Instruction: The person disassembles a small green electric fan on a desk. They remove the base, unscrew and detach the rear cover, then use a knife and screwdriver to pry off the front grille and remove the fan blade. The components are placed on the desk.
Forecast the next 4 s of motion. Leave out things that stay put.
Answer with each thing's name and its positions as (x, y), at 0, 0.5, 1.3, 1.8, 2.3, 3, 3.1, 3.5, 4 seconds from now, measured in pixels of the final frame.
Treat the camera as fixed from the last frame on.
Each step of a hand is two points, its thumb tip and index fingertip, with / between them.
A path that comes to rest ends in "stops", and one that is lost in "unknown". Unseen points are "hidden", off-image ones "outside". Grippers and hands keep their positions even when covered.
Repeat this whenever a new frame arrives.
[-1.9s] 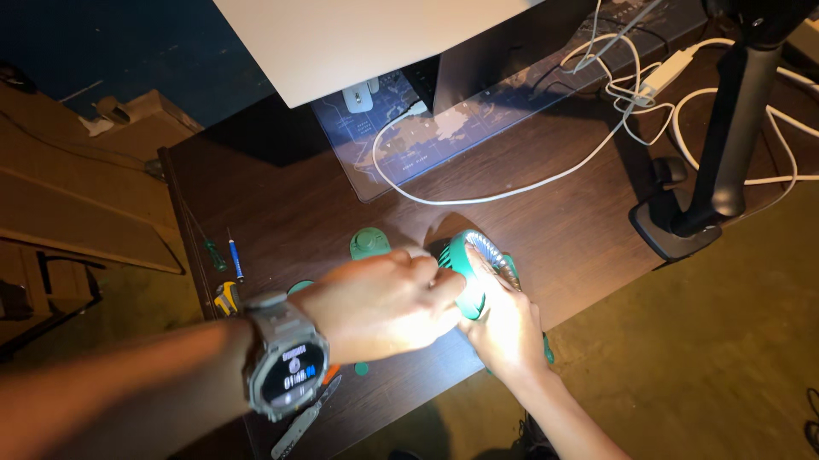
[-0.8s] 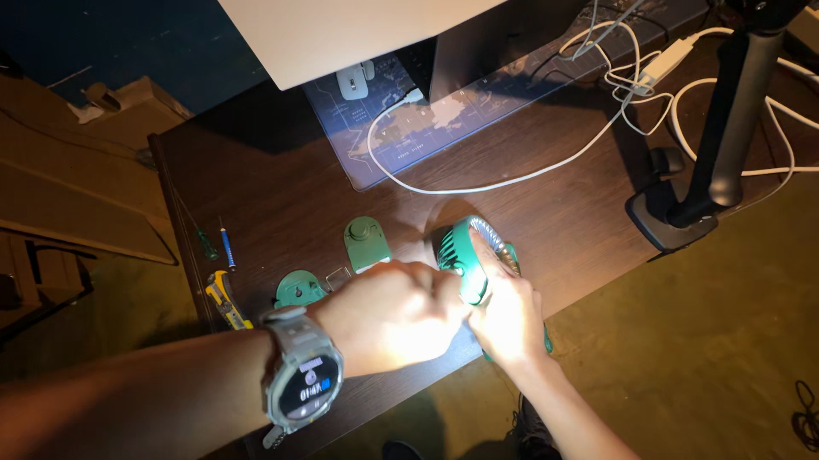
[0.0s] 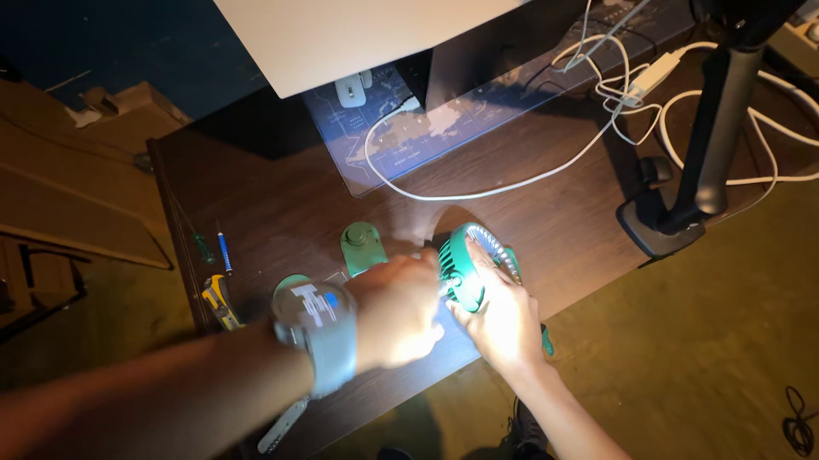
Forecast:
green fan head with grille: (476, 266) (482, 255) stops
green fan stand with curved bracket: (546, 340) (548, 338) (493, 345) (498, 342) (494, 342) (491, 345) (493, 345) (499, 341) (500, 337)
gray and silver pen screwdriver: (443, 289) (443, 281) (444, 269) (389, 261) (474, 254) (481, 256) (479, 255) (390, 269) (396, 280)
left hand: (435, 294)/(439, 288) (430, 306)/(430, 278) (416, 284)/(413, 272) (417, 283)/(405, 262) (472, 275)/(463, 262) (466, 274)/(459, 258) (465, 271)/(457, 255) (402, 285)/(400, 270) (395, 299)/(386, 291)
right hand: (449, 306)/(471, 234) (463, 290)/(479, 223) (454, 290)/(484, 221) (455, 291)/(489, 216) (465, 284)/(488, 219) (461, 276)/(480, 221) (463, 277)/(481, 223) (458, 292)/(494, 221) (458, 290)/(494, 218)

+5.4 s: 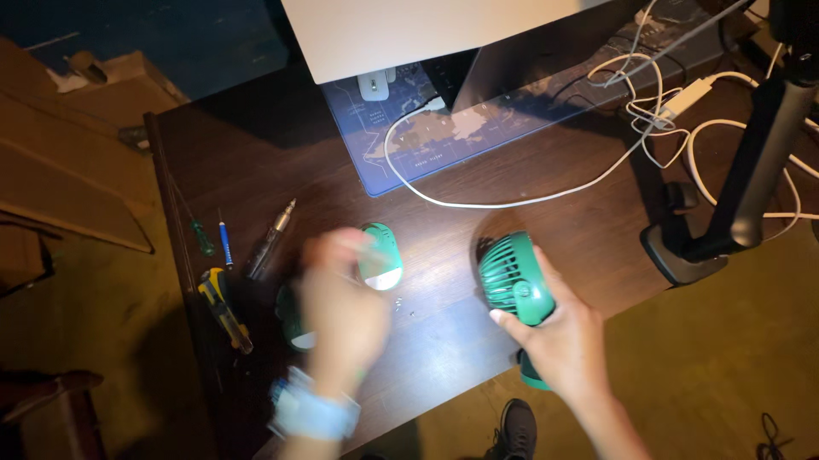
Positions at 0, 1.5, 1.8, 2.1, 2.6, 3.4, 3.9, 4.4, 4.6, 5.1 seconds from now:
green fan head with grille: (516, 277) (504, 280) (506, 278) (508, 284) (535, 265) (580, 300) (563, 304) (554, 304) (554, 302) (569, 302)
green fan stand with curved bracket: (532, 372) (517, 368) (509, 369) (479, 361) (469, 299) (433, 315) (439, 309) (438, 308) (439, 307) (448, 308)
left hand: (381, 279)/(369, 253) (492, 306)/(469, 307) (484, 305)/(465, 307) (478, 288)/(466, 273) (491, 287)/(473, 275) (518, 360)/(517, 347) (501, 367)/(512, 353) (511, 368)/(510, 352) (516, 359)/(512, 347) (522, 360)/(524, 347)
right hand: (497, 318)/(540, 247) (499, 346)/(520, 230) (499, 336)/(527, 233) (508, 317)/(526, 235) (501, 325)/(566, 219) (523, 331)/(646, 312) (529, 334)/(599, 328) (530, 330)/(587, 328) (531, 328)/(588, 325) (550, 334)/(608, 305)

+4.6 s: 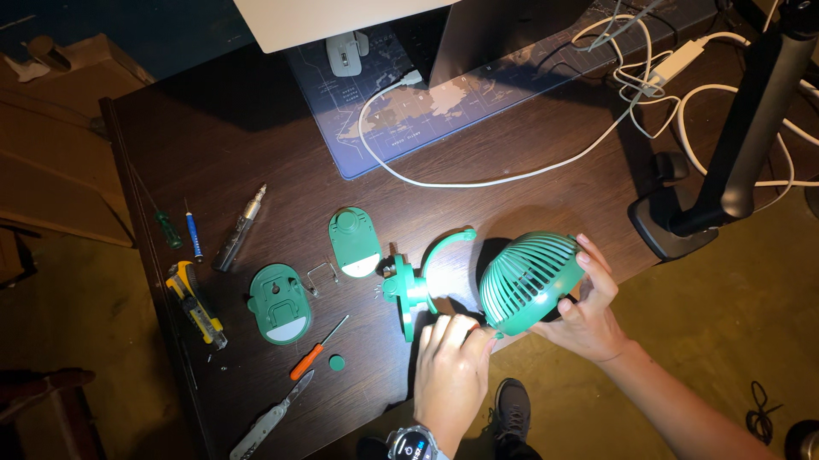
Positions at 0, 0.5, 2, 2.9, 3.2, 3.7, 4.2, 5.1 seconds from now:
green fan head with grille: (531, 282) (547, 282) (522, 270) (506, 262) (506, 260) (509, 274) (513, 277) (520, 270)
left hand: (494, 343)/(490, 330) (500, 343)/(502, 330) (519, 304)/(494, 262) (508, 299)/(484, 252) (520, 300)/(487, 249) (522, 304)/(504, 226) (529, 298)/(512, 231) (487, 336)/(456, 289)
right hand: (511, 309)/(564, 306) (529, 314)/(586, 283) (518, 339)/(549, 215) (514, 322)/(531, 214) (520, 316)/(532, 212) (531, 294)/(521, 213) (539, 302)/(527, 215) (570, 274)/(566, 231)

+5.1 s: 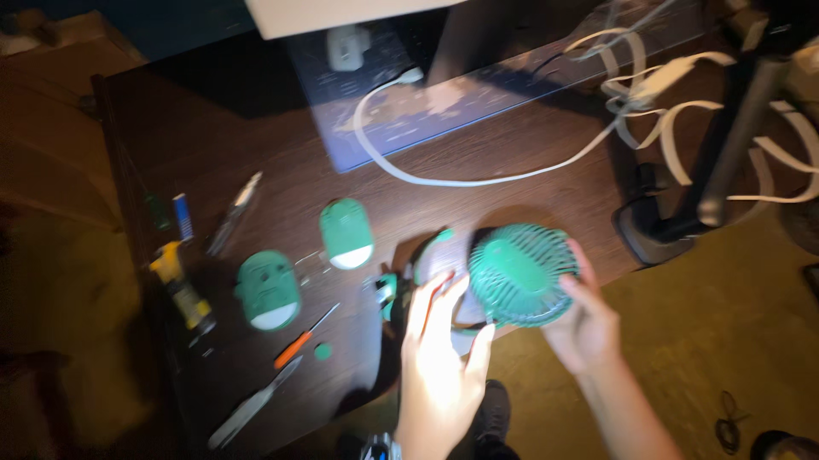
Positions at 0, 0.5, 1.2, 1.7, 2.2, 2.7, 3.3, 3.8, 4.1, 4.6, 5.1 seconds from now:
green fan head with grille: (522, 275) (536, 273) (528, 268) (538, 265) (547, 267) (544, 265) (549, 268) (543, 270) (540, 274) (535, 279) (527, 281)
gray folding knife: (252, 404) (278, 398) (305, 357) (565, 233) (563, 237) (558, 242) (563, 250) (566, 256) (555, 243) (518, 267) (515, 271)
left hand: (488, 336)/(461, 288) (290, 421)/(272, 392) (306, 337)/(301, 311) (525, 252)/(528, 241) (530, 251)/(513, 258) (513, 261)/(505, 268) (553, 265)/(544, 270) (532, 267)/(512, 277) (529, 260)/(532, 259) (501, 282)/(475, 273) (491, 286)/(473, 271)
right hand: (572, 281)/(569, 239) (573, 279)/(573, 241) (522, 316)/(570, 238) (530, 314)/(570, 238) (529, 296)/(562, 243) (529, 290)/(559, 243) (524, 294)/(555, 244) (523, 298)/(552, 246) (526, 304)/(548, 246) (527, 312)/(541, 250) (523, 313)/(536, 251)

